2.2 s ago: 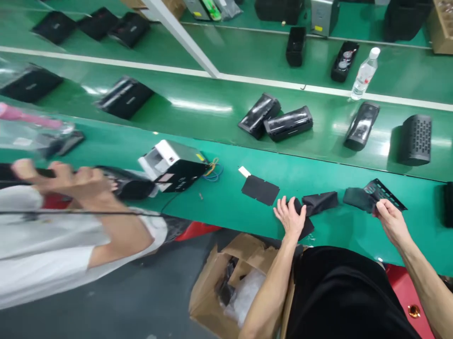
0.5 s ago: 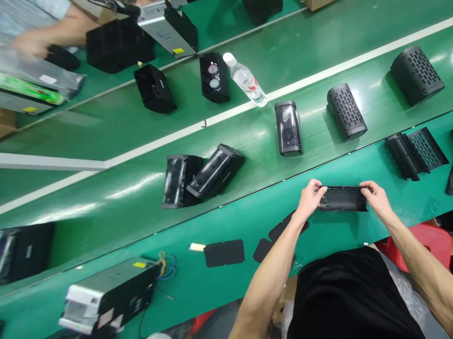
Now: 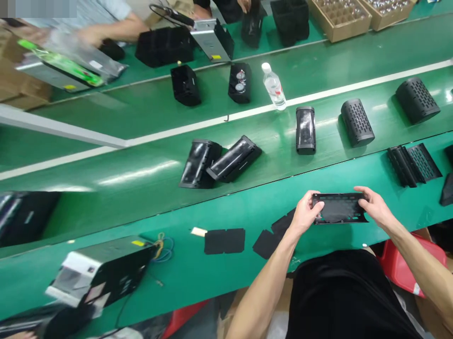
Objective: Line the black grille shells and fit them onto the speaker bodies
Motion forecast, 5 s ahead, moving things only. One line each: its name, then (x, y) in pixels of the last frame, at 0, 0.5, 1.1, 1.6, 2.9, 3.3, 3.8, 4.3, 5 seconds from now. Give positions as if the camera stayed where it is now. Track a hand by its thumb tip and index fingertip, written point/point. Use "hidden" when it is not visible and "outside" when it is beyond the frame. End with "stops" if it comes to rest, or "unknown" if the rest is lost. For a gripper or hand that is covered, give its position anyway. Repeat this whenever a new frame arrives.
black mesh liner sheet: (340, 208) (333, 212) (328, 212) (331, 208) (328, 218) (332, 227) (331, 224) stops
black perforated grille shell: (340, 207) (333, 211) (328, 211) (329, 212) (328, 218) (332, 226) (331, 223) stops
left hand: (326, 202)/(321, 196) (314, 203)/(312, 201) (308, 200)/(308, 204) (308, 202)/(310, 204) (316, 222)/(311, 200) (311, 233)/(307, 205) (309, 223)/(308, 206) (308, 228)/(309, 204) (309, 233)/(309, 205)
right hand: (358, 202)/(354, 189) (352, 205)/(348, 194) (348, 211)/(348, 195) (355, 202)/(360, 211) (345, 216)/(345, 208) (353, 213)/(350, 213) (352, 207)/(347, 212) (352, 205)/(352, 210) (352, 204)/(350, 206)

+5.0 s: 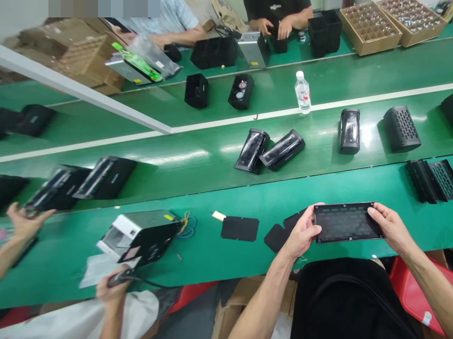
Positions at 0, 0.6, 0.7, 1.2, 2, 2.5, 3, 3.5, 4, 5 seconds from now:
black mesh liner sheet: (348, 223) (347, 220) (347, 220) (347, 218) (345, 224) (336, 209) (312, 190) (304, 192) hidden hidden
black perforated grille shell: (348, 222) (347, 220) (347, 220) (347, 218) (345, 224) (336, 209) (312, 190) (304, 192) (316, 193) (307, 184)
black speaker body: (350, 131) (350, 131) (350, 131) (350, 131) (350, 131) (350, 131) (355, 124) (338, 126) (321, 198) (305, 197)
left hand: (323, 230)/(324, 204) (325, 232)/(324, 203) (324, 231)/(324, 203) (325, 229)/(323, 203) (330, 194)/(345, 209) (328, 194)/(342, 200) (301, 180)/(323, 178) (284, 185)/(315, 180) (308, 183)/(335, 174) (312, 188)/(311, 162)
right hand: (367, 208)/(365, 211) (372, 204)/(365, 205) (373, 204)/(365, 204) (371, 205)/(364, 203) (362, 201)/(356, 200) (362, 165)/(364, 166) (354, 129)/(360, 129) (338, 126)/(345, 124) (341, 198)/(347, 162) (338, 214)/(374, 173)

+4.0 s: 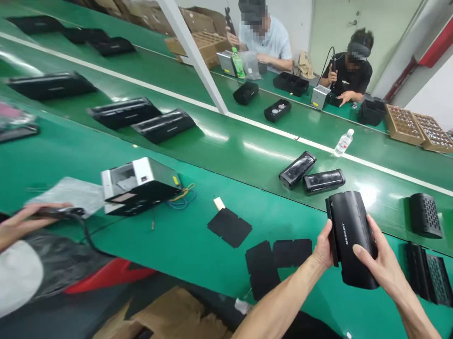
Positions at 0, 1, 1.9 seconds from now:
black perforated grille shell: (332, 232) (333, 219) hidden
black speaker body: (354, 237) (357, 222) (383, 254)
left hand: (330, 218)/(354, 222) (345, 225)/(341, 201) (336, 236)/(349, 222)
right hand: (356, 247)/(368, 217) (351, 262)/(397, 237) unknown

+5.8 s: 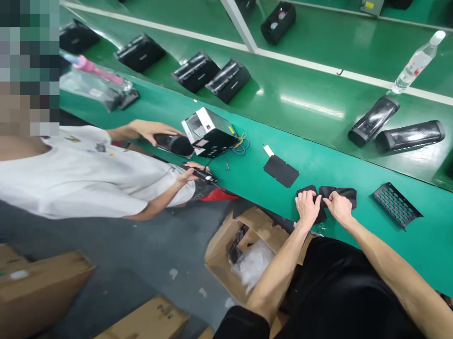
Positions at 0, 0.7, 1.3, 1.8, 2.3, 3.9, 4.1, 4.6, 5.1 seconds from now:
black perforated grille shell: (397, 205) (397, 205) (397, 205) (387, 205) (388, 208) (389, 205) (401, 209) stops
black mesh liner sheet: (339, 197) (400, 193) (400, 211) (389, 206) (390, 208) (391, 206) (405, 210) stops
left hand: (319, 196)/(315, 197) (316, 196)/(313, 196) (393, 203)/(386, 203) (378, 196)/(378, 192) (377, 188)/(373, 189) (384, 197)/(372, 186) (379, 189)/(372, 184) (377, 198)/(371, 186) (374, 200)/(371, 186)
right hand: (323, 198)/(326, 201) (415, 201)/(412, 207) (429, 222)/(412, 220) (397, 213)/(396, 218) (409, 211)/(407, 216) (409, 205)/(397, 202) (436, 218)/(421, 210) (432, 218)/(417, 209) (432, 217)/(420, 210)

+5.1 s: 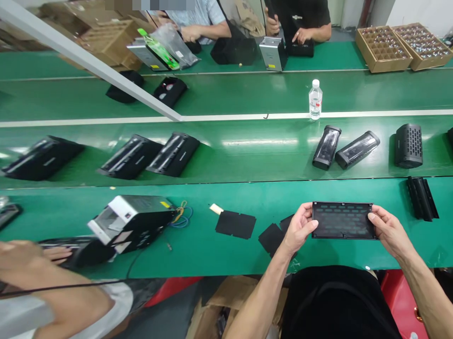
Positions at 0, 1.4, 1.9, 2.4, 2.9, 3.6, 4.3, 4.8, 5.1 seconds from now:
black perforated grille shell: (343, 220) (307, 212) (313, 210) (318, 219) (316, 217) (320, 218) (325, 219) (326, 214) (324, 220)
black mesh liner sheet: (343, 221) (306, 213) (312, 210) (316, 220) (314, 217) (319, 219) (324, 220) (326, 214) hidden
black speaker body: (357, 150) (352, 161) (367, 176) (397, 206) (384, 211) (387, 204) (382, 211) (359, 216) (346, 219)
left hand: (318, 221)/(317, 206) (284, 206)/(317, 204) (295, 196)/(328, 195) (297, 206)/(334, 205) (294, 208)/(330, 202) (298, 208)/(321, 205) (322, 225)/(322, 208) (317, 205)/(326, 196) (315, 204)/(336, 197)
right hand: (368, 213)/(363, 209) (354, 151)/(361, 156) unknown

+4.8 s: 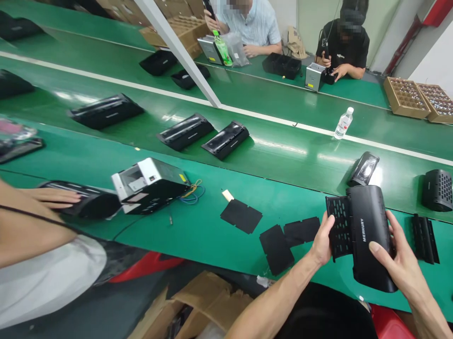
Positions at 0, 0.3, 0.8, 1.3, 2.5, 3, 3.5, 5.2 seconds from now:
black perforated grille shell: (340, 226) (337, 232) (339, 226) (347, 227) (354, 220) (356, 220) (357, 219) hidden
black speaker body: (371, 235) (358, 235) (357, 232) (366, 232) (373, 223) (373, 222) (375, 230) (385, 215)
left hand: (335, 215)/(341, 210) (333, 213)/(352, 212) (338, 212)/(346, 202) (347, 212)/(354, 201) (355, 205)/(363, 196) unknown

